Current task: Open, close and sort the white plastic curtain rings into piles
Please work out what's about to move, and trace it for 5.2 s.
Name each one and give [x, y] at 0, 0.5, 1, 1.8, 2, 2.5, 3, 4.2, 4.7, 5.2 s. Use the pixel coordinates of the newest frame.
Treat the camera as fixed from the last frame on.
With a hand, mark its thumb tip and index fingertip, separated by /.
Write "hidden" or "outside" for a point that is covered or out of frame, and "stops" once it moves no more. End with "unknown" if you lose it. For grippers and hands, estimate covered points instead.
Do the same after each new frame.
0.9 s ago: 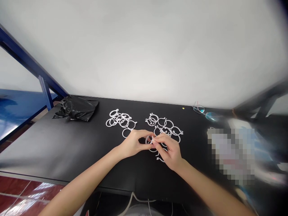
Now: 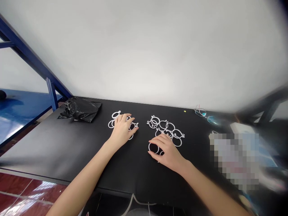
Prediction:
white plastic curtain ring: [154, 148] [156, 144] [149, 147] [139, 133] [132, 127] [131, 125] hidden hidden hidden hidden
white plastic curtain ring: hidden hidden hidden [164, 125] [164, 125] [164, 125] [163, 125] [152, 116] [133, 115] hidden
white plastic curtain ring: hidden hidden hidden hidden hidden hidden hidden hidden [156, 121] [153, 113]
left hand: [137, 126]/[136, 119] [157, 140]/[161, 135] [154, 137]/[148, 138] [150, 138]/[145, 130] [139, 125]/[134, 123] [136, 120]/[134, 121] [139, 125]/[141, 128] [155, 123]/[159, 114] [129, 118]/[137, 113] [136, 120]/[137, 113]
right hand: [150, 149]/[149, 144] [153, 146]/[154, 139] [157, 145]/[154, 143] [161, 138]/[160, 133] [164, 135]/[163, 133] [170, 131]/[167, 129] [160, 127]/[157, 123] [160, 116]/[158, 117] [155, 122]/[155, 120] [155, 117]/[154, 116]

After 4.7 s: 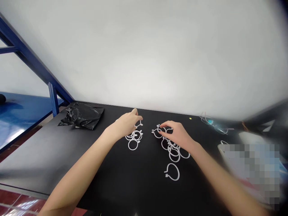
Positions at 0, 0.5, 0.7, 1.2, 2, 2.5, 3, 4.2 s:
white plastic curtain ring: [162, 130] [159, 122] [160, 125] [155, 132] [155, 133] [143, 129] [131, 129] hidden
white plastic curtain ring: [158, 134] [158, 134] [158, 134] [158, 134] [158, 134] [158, 134] [159, 131] [150, 133]
left hand: [134, 126]/[141, 121] [141, 129]/[142, 120] [163, 136]/[165, 130] [160, 143]/[154, 138] [161, 141]/[163, 136] [147, 133]/[149, 128] [128, 135]/[131, 128] [160, 147]/[158, 135]
right hand: [161, 131]/[160, 129] [161, 126]/[161, 126] [159, 133]/[161, 132] [162, 134]/[159, 131] [162, 134]/[159, 134] [158, 130]/[156, 126] [157, 133]/[154, 127] [160, 133]/[158, 134]

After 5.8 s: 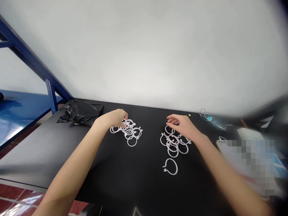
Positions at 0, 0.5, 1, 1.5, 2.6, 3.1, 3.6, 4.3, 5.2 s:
white plastic curtain ring: [170, 130] [169, 129] [161, 121] [151, 131] [134, 120] hidden hidden hidden hidden
white plastic curtain ring: hidden hidden hidden hidden [178, 134] [177, 132] [163, 128] [161, 133] [146, 128]
left hand: [124, 126]/[126, 121] [122, 130]/[125, 122] [145, 119]/[142, 111] [158, 122]/[152, 131] [140, 117]/[136, 119] [134, 123]/[131, 124] [164, 134]/[163, 118] [168, 142]/[169, 130] [151, 134]/[152, 127]
right hand: [168, 124]/[166, 120] [170, 126]/[170, 127] [165, 119]/[166, 119] [160, 131]/[158, 128] [177, 125]/[175, 124] [178, 129]/[178, 130] [162, 123]/[162, 122] [167, 129]/[165, 134] [161, 131]/[158, 126]

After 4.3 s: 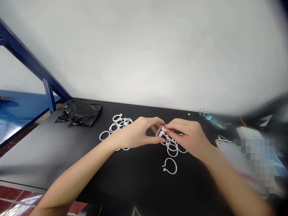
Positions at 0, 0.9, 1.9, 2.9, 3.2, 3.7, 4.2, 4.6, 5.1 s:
white plastic curtain ring: [160, 132] [145, 127] hidden hidden hidden hidden hidden hidden hidden
white plastic curtain ring: [164, 140] [164, 140] [159, 125] [144, 128] [134, 125] hidden hidden hidden hidden
white plastic curtain ring: hidden hidden [172, 138] [172, 138] [172, 138] [171, 132] [159, 129] [154, 128] [152, 129]
left hand: [167, 142]/[168, 129] [150, 134]/[151, 127] [147, 133]/[144, 121] [144, 134]/[149, 128] [129, 131]/[135, 129] [142, 130]/[141, 123] [166, 135]/[166, 127] [161, 132]/[160, 133] [158, 137]/[158, 131]
right hand: [166, 128]/[164, 133] [160, 131]/[157, 126] [162, 121]/[161, 116] [158, 131]/[156, 122] [171, 132]/[169, 131] [174, 129]/[171, 130] [162, 128]/[158, 128] stops

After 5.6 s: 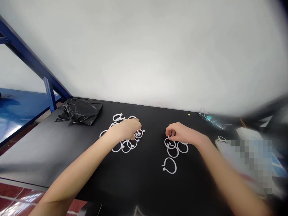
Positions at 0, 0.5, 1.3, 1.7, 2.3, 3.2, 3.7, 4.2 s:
white plastic curtain ring: [170, 142] [157, 131] [154, 132] [155, 126] [140, 129] hidden hidden hidden
white plastic curtain ring: [173, 152] [173, 152] [173, 152] [173, 152] [171, 148] [152, 126] [164, 136] [166, 137]
left hand: [132, 137]/[139, 132] [160, 130]/[158, 127] [158, 132]/[157, 132] [157, 123]/[154, 127] [141, 130]/[142, 128] [155, 117]/[156, 122] [167, 139]/[164, 138] [165, 131]/[163, 137]
right hand: [172, 139]/[169, 139] [160, 128]/[162, 129] [160, 135]/[157, 134] [159, 132]/[157, 129] [173, 143]/[169, 145] [161, 127]/[161, 120] [165, 137]/[165, 143] [170, 131]/[169, 144]

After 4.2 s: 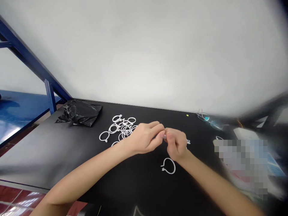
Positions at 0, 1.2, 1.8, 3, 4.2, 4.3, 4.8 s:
white plastic curtain ring: [164, 137] [158, 128] [159, 130] hidden hidden hidden hidden
white plastic curtain ring: [181, 148] [181, 148] hidden [164, 130] [161, 137] [158, 130] [142, 128]
left hand: [164, 131]/[161, 137] [160, 121]/[164, 120] [160, 127]/[159, 131] [153, 126]/[147, 125] [161, 135]/[155, 140] [163, 130]/[153, 136] [148, 130]/[143, 128]
right hand: [168, 131]/[167, 144] [161, 124]/[159, 124] [159, 131]/[160, 133] [167, 126]/[167, 125] [161, 137]/[158, 139] [160, 130]/[159, 132] [167, 160]/[164, 161]

